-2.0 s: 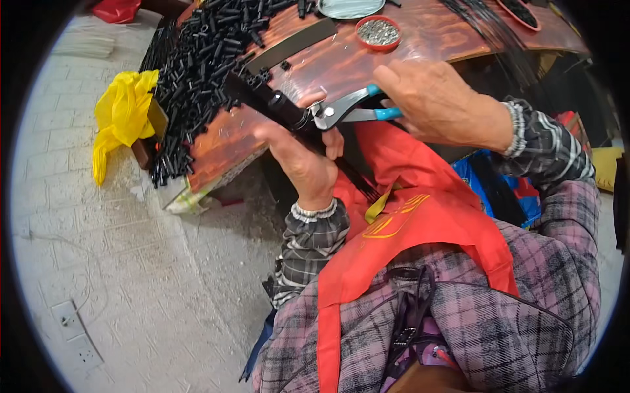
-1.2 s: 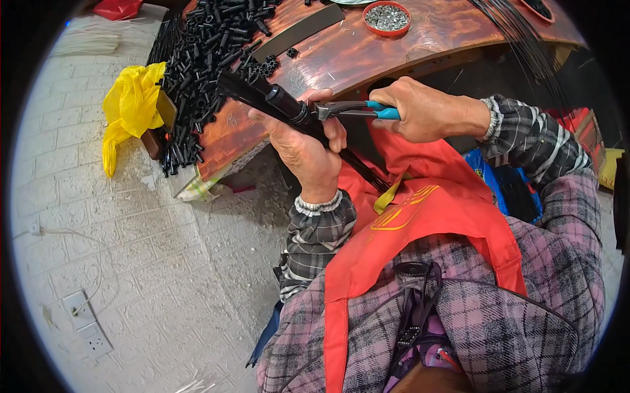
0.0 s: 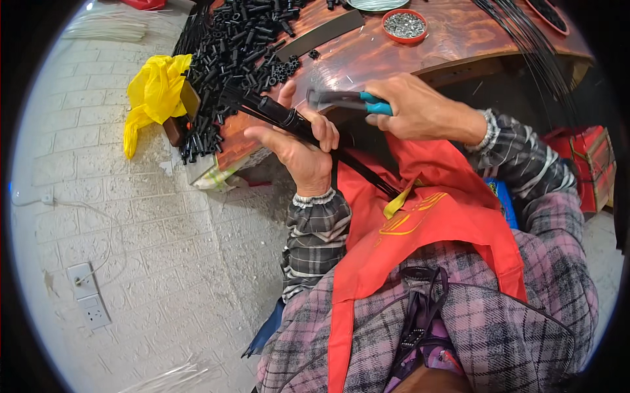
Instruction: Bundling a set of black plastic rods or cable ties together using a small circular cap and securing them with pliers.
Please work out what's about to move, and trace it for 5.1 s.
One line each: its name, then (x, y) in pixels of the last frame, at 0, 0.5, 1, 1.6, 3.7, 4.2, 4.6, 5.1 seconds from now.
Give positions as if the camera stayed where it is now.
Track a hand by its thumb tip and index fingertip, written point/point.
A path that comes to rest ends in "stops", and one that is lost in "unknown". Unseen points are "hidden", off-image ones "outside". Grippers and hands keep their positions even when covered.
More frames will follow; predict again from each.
blue-handled pliers: (352, 100) (320, 71) (298, 92) (327, 95) (322, 105) (322, 101) (333, 97) (334, 106)
bundle of black rods: (313, 134) (324, 130) (313, 137) (299, 146) (295, 151) (299, 154) (309, 142) (305, 147)
left hand: (254, 139)/(307, 90) (277, 129)/(307, 90) (269, 133)/(302, 102) (262, 147)/(294, 102) (259, 146)/(295, 110) (258, 144)/(293, 106) (267, 131)/(304, 99) (266, 133)/(301, 104)
right hand: (386, 122)/(393, 113) (324, 118)/(321, 113) (317, 124)/(307, 117) (371, 89)/(339, 72) (364, 106)/(332, 76) (368, 100)/(340, 69) (374, 97)/(349, 69) (367, 108)/(363, 91)

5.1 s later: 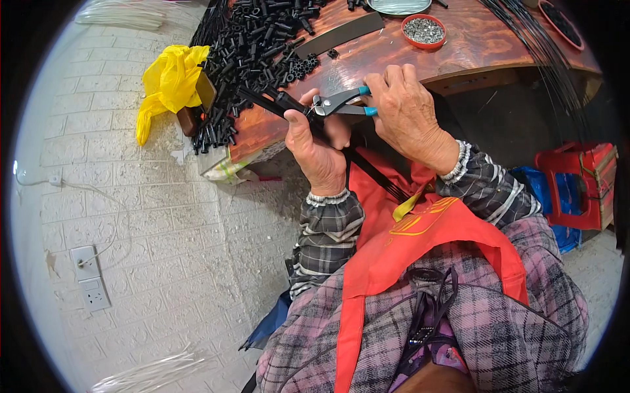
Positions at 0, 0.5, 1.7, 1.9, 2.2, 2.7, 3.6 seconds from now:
blue-handled pliers: (354, 101) (350, 93) (373, 115) (362, 91) (376, 117) (366, 110) (357, 103)
bundle of black rods: (325, 138) (311, 137) (318, 128) (317, 128) (320, 134) (317, 135) (316, 129)
left hand: (289, 121)/(323, 96) (305, 133)/(310, 98) (334, 131)/(334, 103) (337, 126)/(334, 102) (342, 132)/(340, 106) (277, 129)/(338, 107) (270, 124)/(326, 95)
right hand: (386, 105)/(383, 89) (387, 107)/(372, 88) (418, 154)/(413, 141) (411, 109)/(390, 88) (419, 146)/(413, 125) (410, 137)/(404, 126) (379, 105)/(393, 97)

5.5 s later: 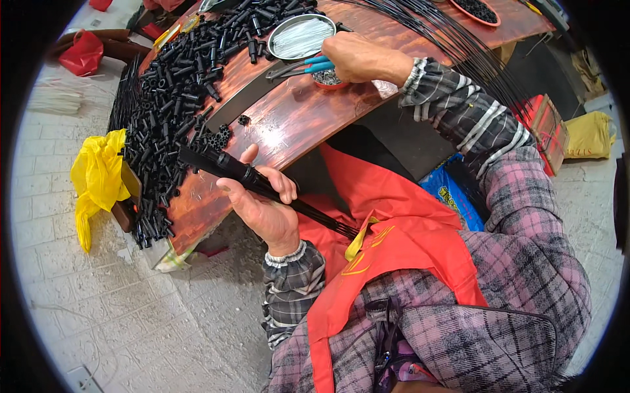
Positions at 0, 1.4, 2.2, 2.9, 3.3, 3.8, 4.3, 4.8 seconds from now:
blue-handled pliers: (303, 67) (540, 20) (294, 255) (311, 256) (316, 277) (277, 292) (271, 287) (274, 293)
bundle of black rods: (271, 191) (310, 219) (285, 272) (283, 275) (288, 276) (263, 282) (250, 285) (256, 289)
left hand: (222, 199)/(263, 158) (250, 238)/(297, 174) (229, 279)/(267, 215) (230, 284)/(262, 223) (235, 283)/(277, 220) (215, 288)/(258, 236) (206, 291)/(255, 242) (212, 295)/(260, 247)
right hand: (350, 70)/(346, 67) (429, 89)/(409, 81) (278, 248)/(282, 243) (281, 252)/(283, 246) (291, 260)/(293, 251) (307, 255)/(320, 237) (327, 233)/(304, 221) (333, 230)/(304, 217)

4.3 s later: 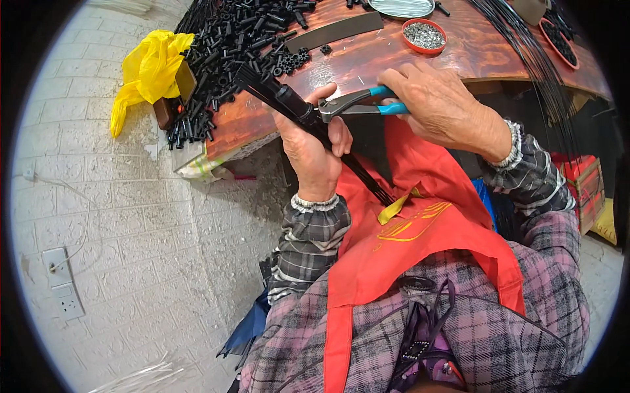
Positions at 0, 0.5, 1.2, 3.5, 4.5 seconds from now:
blue-handled pliers: (366, 101) (366, 100) (360, 105) (389, 70) (389, 70)
bundle of black rods: (318, 132) (324, 136) (319, 141) (441, 209) (454, 127)
left hand: (270, 117)/(341, 94) (275, 121)/(346, 96) (274, 121)/(340, 99) (243, 218)/(284, 171) (318, 297)/(319, 296)
right hand: (412, 111)/(398, 87) (420, 107)/(402, 80) (399, 113)/(414, 103) (381, 231)/(358, 189) (424, 161)/(418, 114)

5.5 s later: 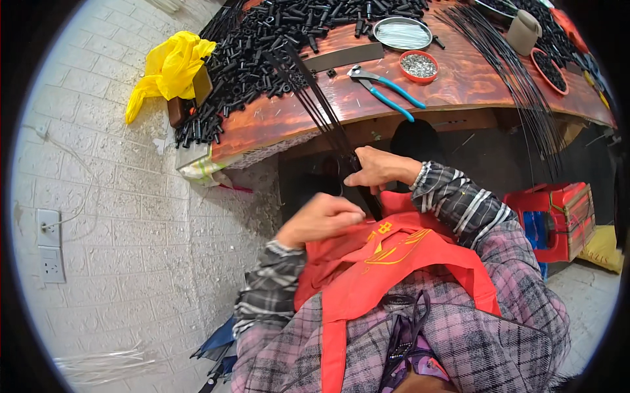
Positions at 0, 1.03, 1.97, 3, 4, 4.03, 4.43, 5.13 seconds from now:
bundle of black rods: (340, 147) (326, 142) (341, 141) (332, 67) (335, 75) (333, 75) (328, 73) (317, 96)
left hand: (364, 230)/(367, 231) (346, 253)/(360, 232) (260, 87)/(264, 70) (295, 27)/(314, 28) (289, 26)/(301, 28) (285, 26)/(297, 27) (276, 31)/(290, 29) (262, 44)/(275, 42)
right hand: (355, 191)/(368, 189) (342, 199)/(357, 196) (358, 183)/(372, 180) (316, 41)/(326, 43) (309, 39)/(324, 47) (306, 39)/(322, 45) (315, 25)/(299, 27) (293, 62)/(297, 56)

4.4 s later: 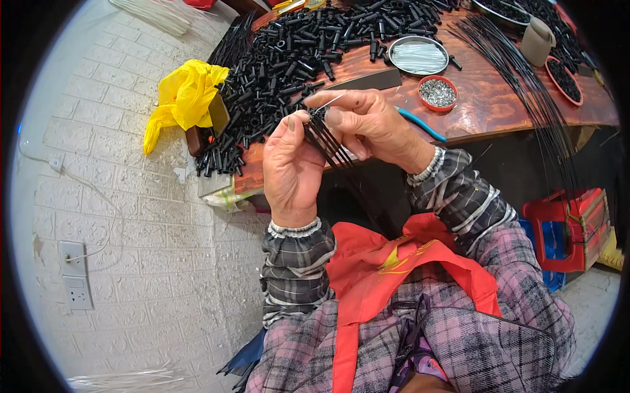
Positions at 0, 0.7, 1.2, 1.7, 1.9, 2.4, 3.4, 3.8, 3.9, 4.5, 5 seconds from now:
bundle of black rods: (354, 180) (344, 202) (327, 221) (335, 214) (341, 197) (345, 173) (368, 121) (388, 114) (385, 115) (376, 194) (374, 201)
small black circular cap: hidden hidden hidden hidden hidden hidden (344, 94) (332, 70) (327, 63) (320, 107) (319, 119)
left hand: (295, 128)/(310, 124) (281, 144)/(295, 138) (269, 169)/(283, 155) (277, 165)/(280, 156) (280, 153)/(284, 146) (297, 131)/(299, 125) (347, 104)/(344, 98) (346, 78)/(348, 78) (329, 68)/(336, 66) (311, 109)/(318, 100) (303, 121)/(316, 113)
right hand: (338, 120)/(318, 114) (317, 164)/(320, 152) (298, 180)/(302, 170) (301, 179)/(327, 170) (310, 166)/(335, 155) (316, 140)/(327, 139) (364, 87)/(357, 88) (379, 80)/(370, 81) (375, 86)/(367, 88) (344, 146)/(347, 149) (340, 154)/(345, 156)

